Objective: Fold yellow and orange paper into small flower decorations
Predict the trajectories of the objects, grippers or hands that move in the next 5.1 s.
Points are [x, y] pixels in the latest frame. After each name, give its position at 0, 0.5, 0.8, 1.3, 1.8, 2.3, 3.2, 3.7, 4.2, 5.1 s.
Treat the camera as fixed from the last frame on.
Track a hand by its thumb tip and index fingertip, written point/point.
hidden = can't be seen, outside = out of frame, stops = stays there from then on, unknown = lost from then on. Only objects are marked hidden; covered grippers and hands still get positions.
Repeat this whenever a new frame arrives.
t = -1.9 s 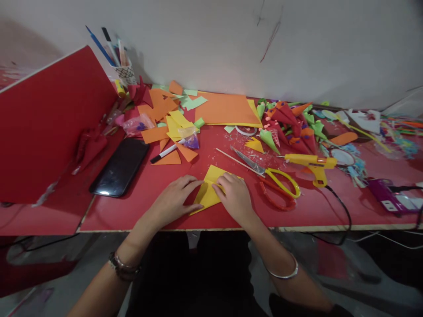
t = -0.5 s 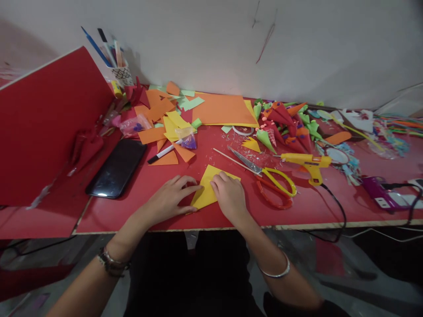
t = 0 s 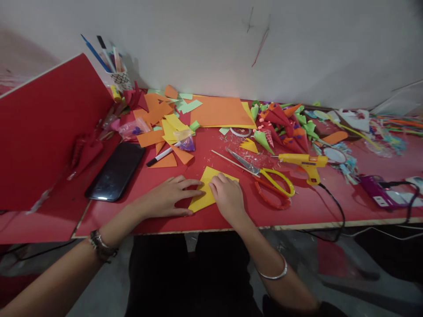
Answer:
yellow folded paper sheet: [206, 191] [206, 191] [207, 190] [209, 190] [210, 192] [209, 193] [205, 213] [209, 210] [209, 201] [210, 202]
left hand: [193, 212]/[206, 194] [189, 216]/[205, 192] [186, 217]/[205, 192] [186, 218]/[205, 192] [185, 218]/[204, 185] [208, 233]/[214, 202] [190, 225]/[206, 219] [192, 223]/[206, 213] [196, 213]/[192, 213] [183, 208]/[188, 189]
right hand: [211, 183]/[213, 187] [211, 184]/[213, 186] [206, 203]/[200, 194] [216, 217]/[209, 206] [233, 206]/[229, 190] [212, 228]/[211, 208] [225, 227]/[215, 223] [221, 223]/[212, 217] [212, 213]/[216, 215] [220, 208]/[222, 204]

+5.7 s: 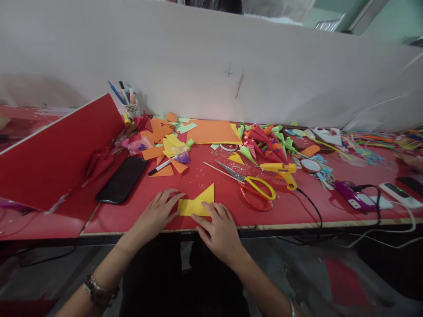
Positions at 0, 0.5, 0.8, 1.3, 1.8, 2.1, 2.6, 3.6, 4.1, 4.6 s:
yellow folded paper sheet: [200, 203] [201, 203] [196, 206] [208, 205] [211, 203] [210, 204] [210, 206] [211, 206] [203, 206] [200, 199]
yellow rectangular paper strip: hidden hidden hidden hidden [222, 202] [219, 202] [221, 203] [246, 198] [208, 185] hidden
left hand: [178, 210]/[185, 196] [175, 211]/[182, 195] [173, 212]/[182, 195] [195, 209]/[201, 199] [199, 203]/[204, 192] [201, 203]/[205, 189] [201, 202]/[206, 189] [200, 202]/[207, 189] [204, 192]/[201, 196] unknown
right hand: [199, 226]/[192, 215] [220, 219]/[218, 209] [201, 213]/[196, 197] [216, 192]/[208, 198] [216, 188]/[212, 188] [217, 192]/[214, 191] [224, 193]/[218, 194] [248, 202]/[241, 197] [214, 202]/[208, 197] [212, 206]/[208, 187]

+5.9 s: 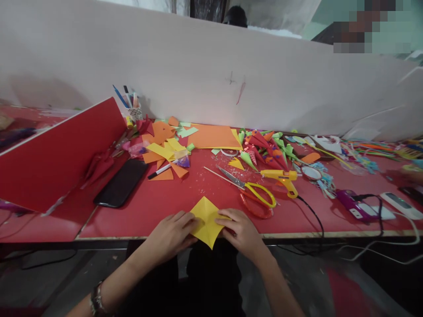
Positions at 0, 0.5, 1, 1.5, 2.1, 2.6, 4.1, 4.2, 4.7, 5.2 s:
yellow folded paper sheet: [206, 221] [205, 211] [204, 211] [205, 212] [206, 208] [206, 212] [203, 225] [204, 220] [202, 209] [194, 205]
left hand: [195, 236]/[201, 223] [191, 217]/[186, 224] [190, 214]/[184, 220] [187, 224]/[202, 210] [184, 224]/[203, 208] [185, 226]/[202, 208] [187, 209]/[179, 216] [178, 203]/[172, 210] [197, 205]/[187, 215] [183, 199]/[171, 218]
right hand: [223, 228]/[214, 222] [215, 211]/[221, 220] [217, 208]/[220, 216] [216, 208]/[219, 215] [195, 230]/[186, 220] [222, 228]/[216, 220] [214, 217]/[216, 226] [217, 213]/[220, 225] [208, 203]/[206, 205] [230, 190]/[229, 195]

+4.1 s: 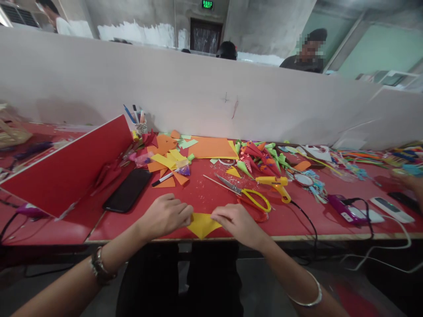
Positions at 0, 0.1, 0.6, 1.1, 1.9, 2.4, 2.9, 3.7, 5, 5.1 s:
yellow folded paper sheet: [203, 224] [203, 219] [202, 210] [195, 207] [192, 170] [194, 174] [201, 173] [198, 167] [201, 165] [201, 165]
left hand: [189, 210]/[182, 216] [181, 204]/[175, 211] [197, 207]/[189, 216] [185, 201]/[175, 219] [193, 170]/[197, 170] unknown
right hand: [212, 216]/[214, 225] [215, 212]/[218, 224] [207, 204]/[206, 207] [227, 193]/[226, 198] [202, 171]/[200, 177] [198, 177]/[195, 168] [208, 169]/[205, 166] [214, 167]/[214, 172] [206, 171]/[206, 170] [205, 172]/[205, 170]

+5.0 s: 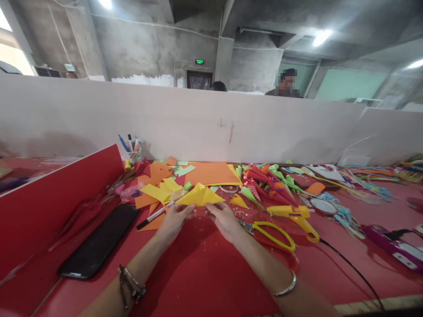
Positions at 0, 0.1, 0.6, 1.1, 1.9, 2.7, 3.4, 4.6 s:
left hand: [195, 205]/[194, 208] [196, 206]/[194, 210] [197, 206]/[198, 198] [196, 204]/[193, 213] [199, 205]/[197, 217] [200, 213]/[199, 212] [198, 214]/[197, 217] [202, 211]/[202, 218]

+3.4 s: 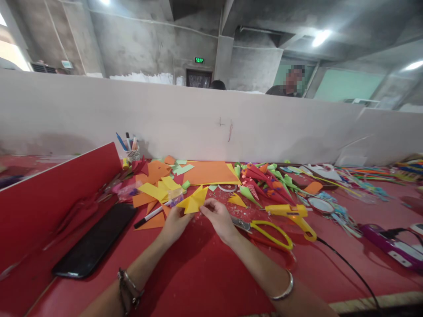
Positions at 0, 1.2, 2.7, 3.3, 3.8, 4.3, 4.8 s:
yellow folded paper sheet: [194, 201] [194, 202] [195, 210] [190, 212] [196, 216] [196, 210] [196, 210]
left hand: [196, 213]/[195, 216] [200, 210]/[199, 217] [197, 206]/[191, 218] [188, 202]/[189, 211] [197, 208]/[195, 219] [197, 206]/[201, 208] [196, 206]/[197, 215]
right hand: [200, 207]/[202, 208] [204, 204]/[202, 206] [199, 208]/[199, 210] [197, 216]/[194, 210] [200, 209]/[202, 212] [204, 204]/[203, 208] [203, 203]/[203, 214]

